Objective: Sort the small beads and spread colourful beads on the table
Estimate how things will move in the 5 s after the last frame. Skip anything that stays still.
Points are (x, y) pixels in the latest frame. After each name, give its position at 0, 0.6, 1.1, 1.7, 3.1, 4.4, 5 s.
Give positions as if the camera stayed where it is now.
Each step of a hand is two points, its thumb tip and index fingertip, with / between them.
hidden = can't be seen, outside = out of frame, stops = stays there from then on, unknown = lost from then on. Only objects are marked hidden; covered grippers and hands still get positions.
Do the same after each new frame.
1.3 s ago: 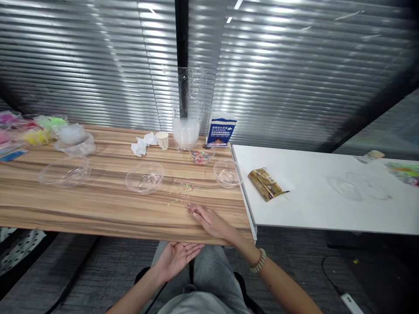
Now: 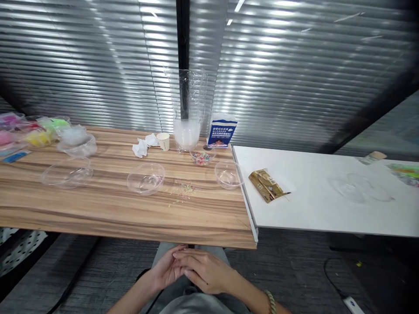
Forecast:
clear plastic bowl for pink beads: (146, 178) (146, 178) (146, 178) (146, 178) (147, 181) (131, 179) (131, 179)
small pink beads: hidden (180, 256) (166, 221) (152, 183) (151, 193) (139, 183) (139, 183)
left hand: (189, 248)/(188, 251) (190, 238)/(188, 249) (152, 178)/(142, 192) (136, 154)/(155, 162) (139, 200)/(146, 199) (173, 193)/(176, 185) (171, 195)/(173, 185)
right hand: (187, 276)/(175, 270) (197, 272)/(183, 264) (206, 256)/(194, 248) (209, 253)/(199, 243) (208, 246)/(201, 238) (201, 236)/(194, 233) (198, 228)/(191, 226)

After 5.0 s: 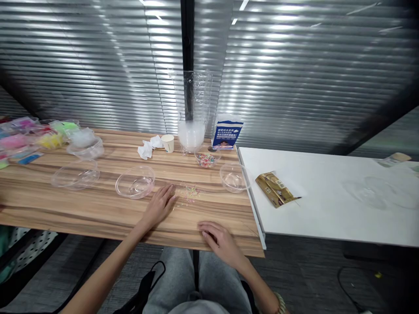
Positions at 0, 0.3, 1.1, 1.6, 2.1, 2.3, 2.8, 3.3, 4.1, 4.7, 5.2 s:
left hand: (176, 198)/(177, 188) (176, 200)/(179, 192) (174, 198)/(175, 188) (178, 202)/(181, 193) (178, 201)/(181, 193) (178, 201)/(181, 197) (178, 200)/(180, 190) (177, 199)/(176, 185) (175, 195)/(178, 183) (173, 197)/(176, 186) (149, 193)/(151, 183)

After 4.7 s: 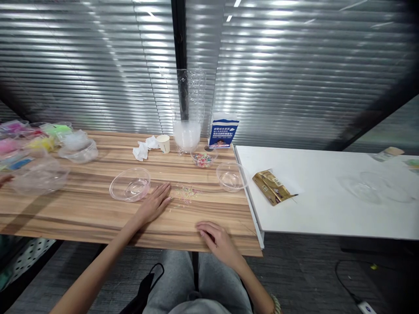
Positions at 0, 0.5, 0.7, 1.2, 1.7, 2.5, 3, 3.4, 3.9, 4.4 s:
clear plastic bowl for pink beads: (130, 185) (131, 183) (131, 185) (144, 185) (134, 186) (121, 188) stops
clear plastic bowl for small beads: (232, 176) (232, 176) (232, 176) (232, 176) (232, 176) (232, 176) (232, 176) (232, 179) (220, 241) (197, 287)
small pink beads: (137, 189) (142, 190) (144, 191) (152, 192) (141, 193) (121, 202) stops
left hand: (170, 199)/(173, 187) (145, 195)/(146, 185) (141, 198)/(144, 195) (145, 204)/(155, 201) (142, 200)/(148, 195) (186, 188)/(189, 179) (195, 193)/(202, 185) (198, 199)/(206, 193) (172, 171)/(170, 166) (199, 204)/(205, 195)
right hand: (202, 232)/(194, 230) (202, 233)/(194, 231) (202, 234)/(194, 233) (202, 236)/(195, 234) (203, 233)/(195, 232) (188, 200)/(185, 187) (208, 199)/(200, 188) (234, 194)/(229, 195) (236, 264)/(226, 269) (218, 313)/outside

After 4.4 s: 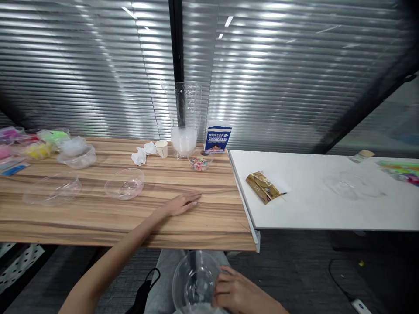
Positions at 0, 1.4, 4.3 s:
clear plastic bowl for small beads: (196, 283) (204, 277) hidden
left hand: (197, 205)/(202, 197) (220, 225)/(226, 218) (12, 187)/(15, 183)
right hand: (217, 308)/outside (222, 279)/(220, 282) (222, 241)/(214, 230)

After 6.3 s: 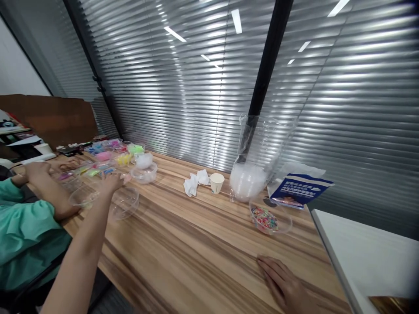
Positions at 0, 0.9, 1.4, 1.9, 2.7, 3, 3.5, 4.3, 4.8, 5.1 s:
empty clear plastic bowl: (123, 201) (231, 257) (219, 233) (196, 204) stops
clear bowl for multicoloured beads: (269, 218) (269, 218) (270, 225) (270, 241) (264, 241) (256, 237) (249, 236) (241, 235) (252, 243) (264, 257)
clear bowl for pink and red beads: hidden hidden hidden hidden outside (418, 278) (293, 230) (297, 231) (300, 230) (284, 232)
colourful beads: (266, 219) (266, 219) (268, 226) (270, 243) (262, 241) (255, 239) (249, 238) (240, 237) (251, 246) (263, 259)
left hand: (130, 176)/(127, 173) (223, 285)/(240, 286) (220, 254)/(225, 255) unknown
right hand: (268, 279)/(257, 264) (287, 261)/(276, 247) (276, 238)/(277, 226) unknown

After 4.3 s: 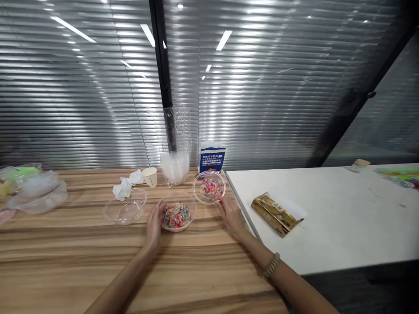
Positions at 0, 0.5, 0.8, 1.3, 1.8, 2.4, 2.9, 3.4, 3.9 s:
clear bowl for multicoloured beads: (177, 214) (186, 215) (194, 219) (195, 222) (189, 219) (191, 219) (192, 216) (193, 216) (199, 221)
clear bowl for pink and red beads: (209, 188) (209, 185) (201, 192) (194, 203) (222, 184) (217, 189) stops
colourful beads: (176, 215) (185, 217) (193, 221) (194, 225) (189, 219) (190, 220) (194, 234) (194, 238) (196, 248)
left hand: (157, 206)/(163, 200) (169, 208)/(172, 202) (181, 215)/(181, 203) (180, 215)/(183, 206) (173, 211)/(176, 202) (176, 216)/(180, 203) (175, 223)/(182, 204) (177, 229)/(184, 211) (185, 246)/(193, 233)
right hand: (218, 202)/(216, 199) (218, 205)/(215, 201) (214, 210)/(211, 208) (216, 215)/(211, 217) (223, 201)/(222, 200) (210, 218)/(206, 206) (211, 218)/(205, 209) (212, 218)/(208, 205) (216, 218)/(209, 211)

